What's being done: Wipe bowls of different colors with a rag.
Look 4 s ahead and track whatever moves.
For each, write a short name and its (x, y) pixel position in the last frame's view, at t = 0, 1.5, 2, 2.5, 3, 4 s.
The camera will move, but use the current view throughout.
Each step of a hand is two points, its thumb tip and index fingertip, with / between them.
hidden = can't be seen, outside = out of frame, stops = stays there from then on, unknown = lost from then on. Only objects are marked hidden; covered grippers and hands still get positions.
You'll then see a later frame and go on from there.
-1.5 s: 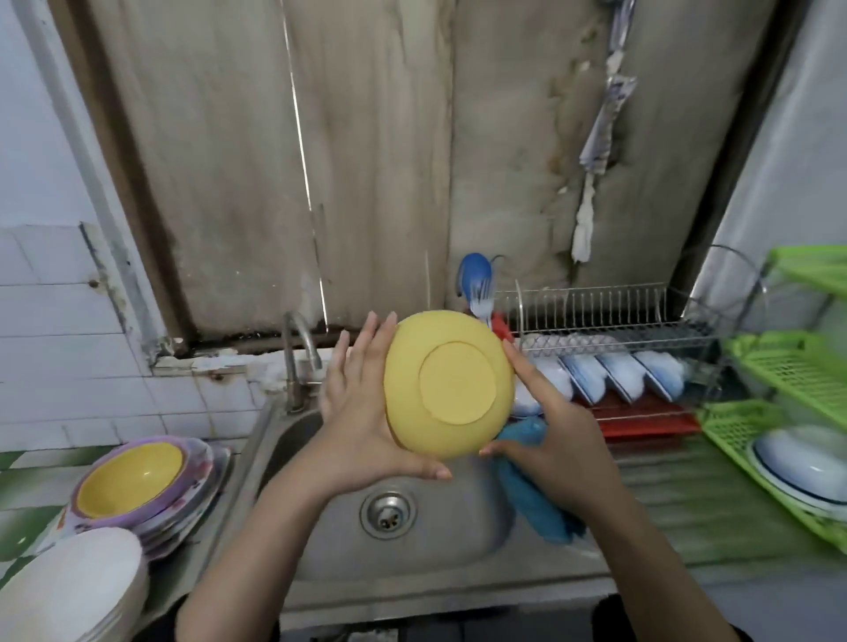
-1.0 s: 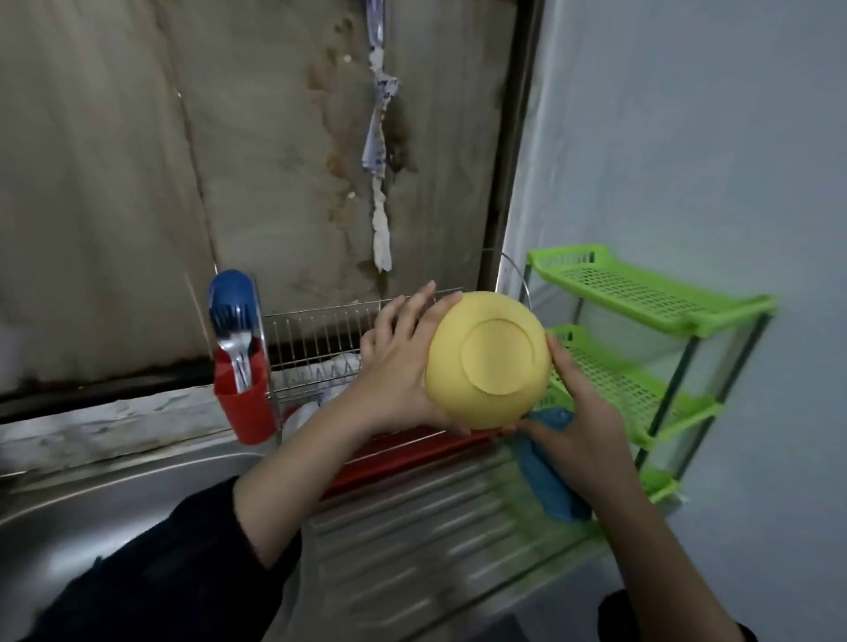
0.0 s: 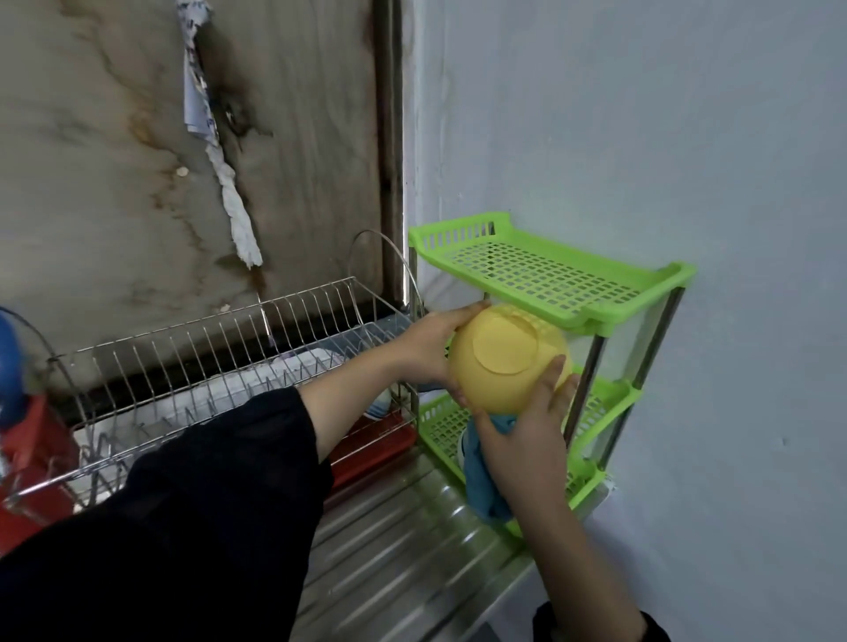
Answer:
yellow bowl: (508, 360) (494, 378) (494, 378) hidden hidden hidden
blue rag: (484, 470) (395, 501) outside hidden hidden outside
left hand: (466, 406)/(481, 303) (372, 404)/(372, 386) outside unknown
right hand: (473, 403)/(561, 352) (397, 430)/(399, 423) outside unknown

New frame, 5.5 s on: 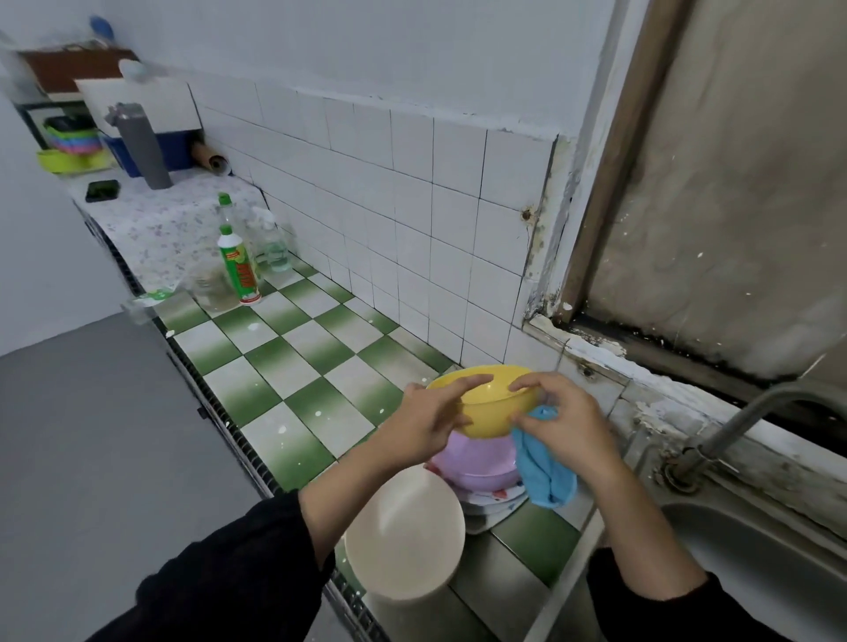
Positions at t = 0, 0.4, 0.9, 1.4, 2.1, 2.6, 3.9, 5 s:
yellow bowl: (486, 400) (494, 370) (472, 382) (448, 314) (435, 296) (440, 268) (404, 341) (447, 388)
blue rag: (543, 461) (524, 374) (491, 315) (492, 303) (474, 358) (470, 358) (463, 312) (390, 339)
left hand: (464, 410)/(490, 369) (497, 352)/(511, 314) (453, 328)/(462, 289) (412, 284)/(417, 249) (369, 272)/(360, 224) (355, 285)/(359, 244) (338, 293)/(360, 274) (355, 300)/(388, 281)
right hand: (510, 418)/(509, 389) (528, 328)/(534, 308) (492, 284)/(487, 264) (497, 285)/(503, 253) (443, 367)/(439, 336) (476, 355)/(505, 311) (458, 307)/(450, 246) (389, 314)/(407, 287)

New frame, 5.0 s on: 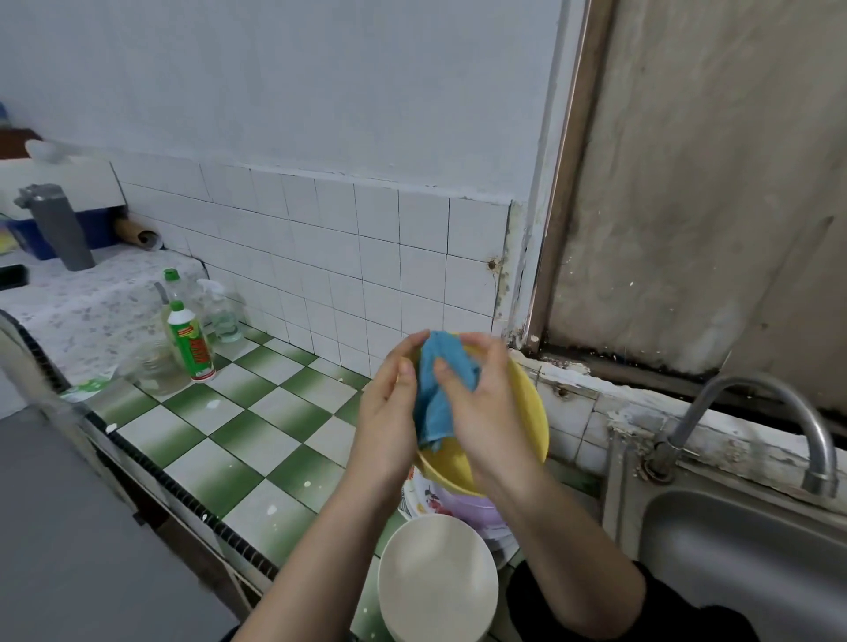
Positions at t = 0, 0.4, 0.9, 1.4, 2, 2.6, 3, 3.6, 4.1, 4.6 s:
yellow bowl: (487, 421) (432, 407) (460, 400) (462, 412) (462, 473) (430, 442) (425, 420) (410, 434) (393, 396) (458, 400)
blue rag: (439, 384) (445, 374) (440, 387) (443, 402) (428, 422) (401, 397) (410, 478) (406, 483) (416, 422) (412, 390)
left hand: (406, 354)/(432, 334) (390, 335)/(422, 319) (420, 338)/(441, 318) (408, 352)/(431, 328) (404, 378)/(429, 357) (375, 353)/(410, 337) (360, 363)/(380, 333) (353, 370)/(384, 351) (329, 341)/(357, 321) (380, 347)/(400, 322)
right hand: (434, 362)/(450, 337) (459, 391)/(435, 354) (430, 386)/(414, 345) (427, 392)/(423, 356) (409, 394)/(417, 368) (428, 390)/(393, 398) (374, 477)/(355, 441) (404, 481)/(359, 475) (433, 406)/(391, 421) (398, 383)/(396, 358)

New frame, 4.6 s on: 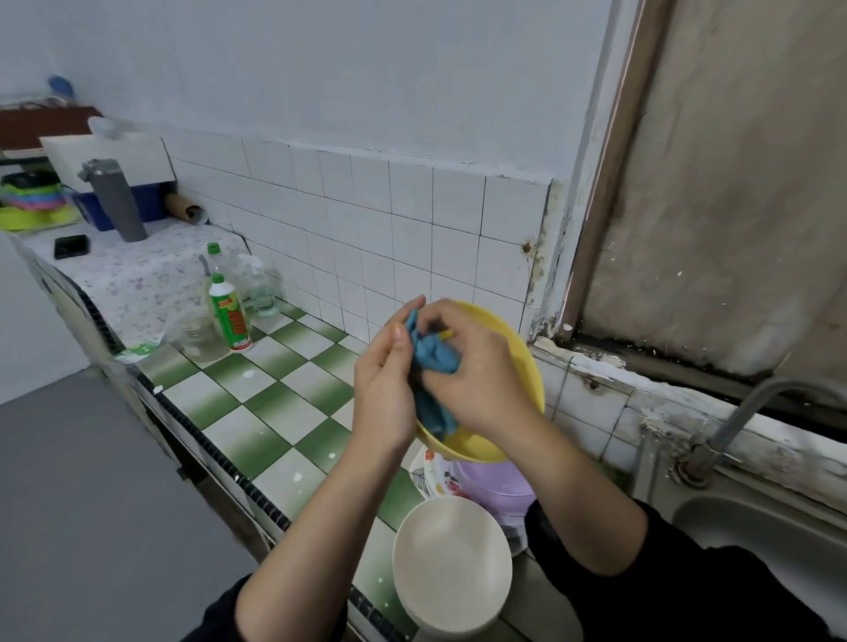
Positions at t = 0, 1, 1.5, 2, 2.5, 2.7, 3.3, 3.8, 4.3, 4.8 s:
yellow bowl: (479, 384) (484, 467) (455, 440) (418, 396) (381, 356) (402, 357) (421, 393) (417, 343) (387, 358) (386, 361)
blue rag: (431, 371) (524, 392) (494, 376) (450, 387) (427, 400) (441, 388) (471, 345) (417, 405) (461, 347) (483, 390)
left hand: (401, 326)/(423, 302) (482, 517)/(486, 394) (468, 410)/(457, 349) (418, 342)/(399, 296) (328, 306)/(324, 284) (341, 320)/(345, 301) (370, 340)/(381, 304) (345, 305)/(365, 296) (347, 307)/(362, 271) (356, 313)/(354, 303)
right hand: (418, 363)/(417, 338) (528, 449)/(488, 399) (464, 334)/(463, 328) (440, 367)/(435, 347) (425, 388)/(420, 360) (440, 387)/(439, 353) (453, 312)/(440, 286) (401, 422)/(407, 384) (457, 324)/(456, 285) (476, 339)/(534, 271)

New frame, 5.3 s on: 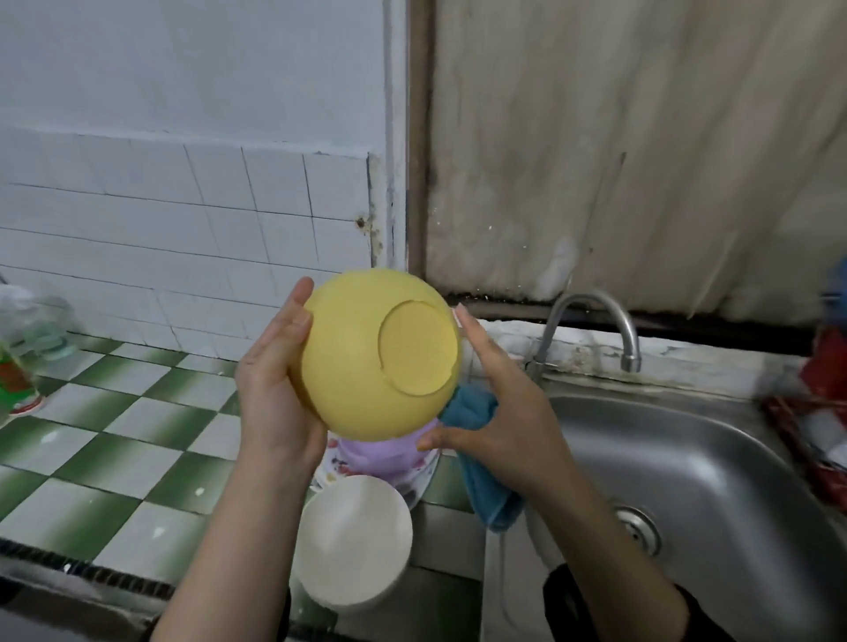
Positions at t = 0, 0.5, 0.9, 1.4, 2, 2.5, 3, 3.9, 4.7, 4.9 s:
yellow bowl: (377, 353) outside outside outside outside outside outside outside hidden hidden
blue rag: (482, 457) outside outside outside outside outside outside outside outside outside
left hand: (316, 314)/(312, 287) outside/(838, 408) outside outside outside outside outside outside outside outside
right hand: (408, 446)/(458, 302) outside outside outside outside outside outside outside (799, 631)/outside (679, 604)/(699, 616)

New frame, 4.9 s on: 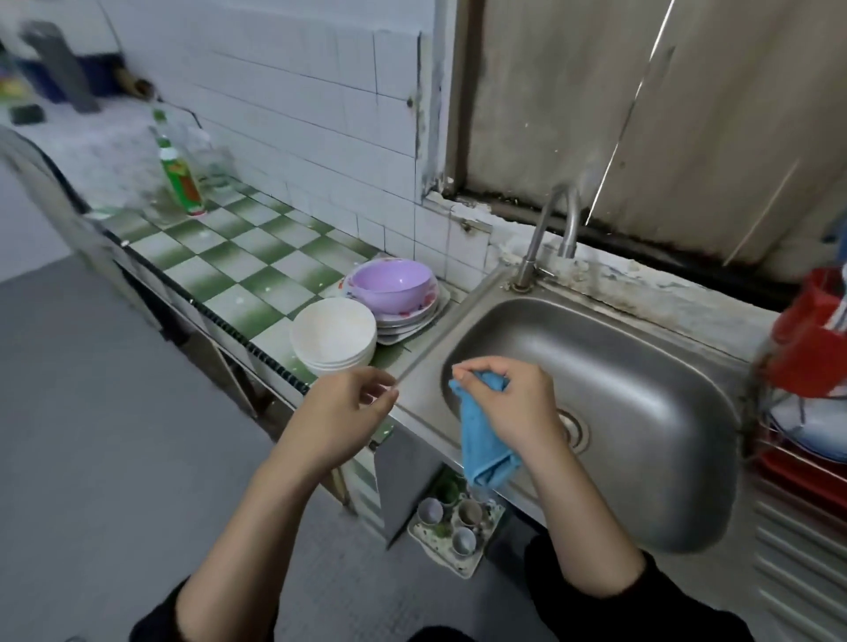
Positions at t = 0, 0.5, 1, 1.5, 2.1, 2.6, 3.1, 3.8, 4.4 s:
purple bowl: (392, 285) (392, 285) (392, 276) (401, 284) (406, 241) (391, 206) (362, 225) (363, 141) (383, 138)
blue rag: (482, 434) (429, 332) (432, 320) (428, 302) (448, 279) (396, 183) (361, 170) (395, 144) (431, 148)
left hand: (394, 389)/(397, 382) (365, 307)/(371, 306) (375, 294)/(380, 276) (399, 280)/(397, 275) (389, 217)/(382, 210) (380, 175)/(383, 159) (359, 158)/(360, 143) (321, 99)/(313, 81) (321, 111)/(321, 93)
right hand: (456, 372)/(453, 370) (399, 294)/(402, 282) (410, 291)/(404, 287) (411, 270)/(409, 260) (455, 246)/(457, 241) (391, 168)/(396, 149) (354, 151)/(350, 133) (406, 120)/(409, 91) (440, 127)/(449, 105)

